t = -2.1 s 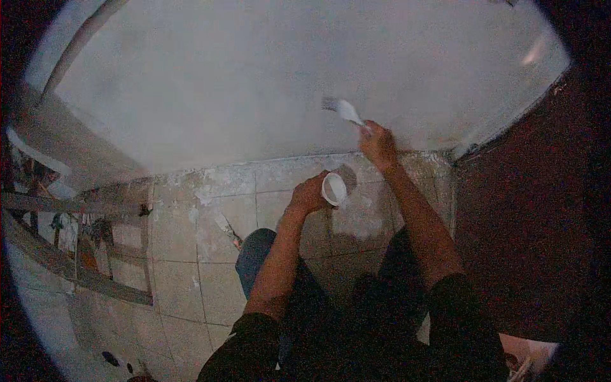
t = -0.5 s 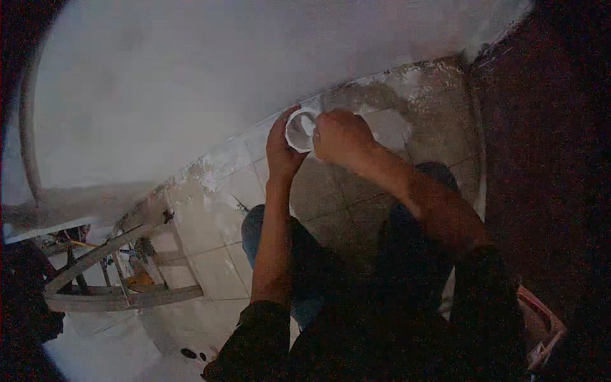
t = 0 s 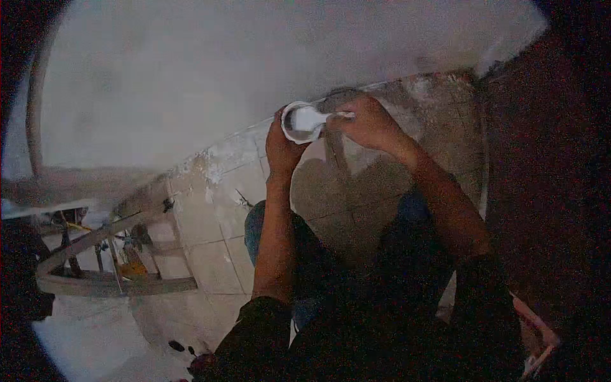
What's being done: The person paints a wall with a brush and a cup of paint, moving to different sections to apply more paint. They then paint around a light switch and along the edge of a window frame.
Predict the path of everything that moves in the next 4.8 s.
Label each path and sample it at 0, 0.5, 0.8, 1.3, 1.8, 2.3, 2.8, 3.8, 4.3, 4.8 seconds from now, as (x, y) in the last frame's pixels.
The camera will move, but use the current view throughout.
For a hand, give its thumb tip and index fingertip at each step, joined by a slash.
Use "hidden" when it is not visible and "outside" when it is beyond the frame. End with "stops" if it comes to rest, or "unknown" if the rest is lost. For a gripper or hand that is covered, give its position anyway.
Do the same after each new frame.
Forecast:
white paintbrush: (309, 118) (318, 119) (324, 109) (104, 14) (244, 87) hidden (211, 103) (161, 102) (105, 94) (247, 87)
white paint cup: (300, 123) (289, 124) (275, 124) (302, 133) (322, 123) (311, 137) (324, 128) (327, 124) (313, 126) (298, 129)
left hand: (319, 130)/(293, 106) (299, 130)/(274, 107) (289, 130)/(258, 112) (314, 147)/(284, 115) (324, 147)/(307, 125) (320, 158)/(301, 120) (326, 152)/(312, 129) (329, 153)/(314, 133) (327, 150)/(314, 129) (310, 145)/(283, 114)
right hand: (330, 118)/(342, 117) (342, 114)/(348, 110) (352, 107)/(357, 101) (123, 27)/(149, 17) (248, 94)/(255, 92) (63, 52)/(78, 43) (210, 107)/(215, 108) (164, 115)/(175, 110) (115, 109)/(126, 100) (270, 100)/(265, 107)

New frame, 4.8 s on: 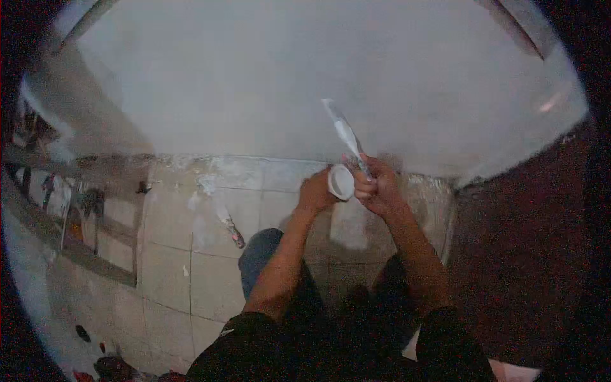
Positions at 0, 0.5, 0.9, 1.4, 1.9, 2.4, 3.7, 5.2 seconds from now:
white paintbrush: (347, 136) (370, 154) (367, 162) (373, 163) (379, 159) (360, 188) (365, 178) (363, 177)
white paint cup: (341, 182) (337, 168) (335, 166) (341, 166) (339, 169) (344, 176) (351, 180) (317, 188)
left hand: (346, 198)/(332, 166) (353, 178)/(330, 155) (353, 175)/(330, 155) (358, 176)/(336, 156) (352, 179)/(333, 155) (350, 187)/(346, 161) (360, 191)/(355, 163) (325, 196)/(311, 170)
right hand: (363, 156)/(347, 157) (382, 176)/(360, 171) (378, 180)/(356, 179) (376, 182)/(364, 181) (387, 181)/(380, 180) (376, 203)/(374, 195) (378, 178)/(375, 180) (380, 164)/(377, 170)

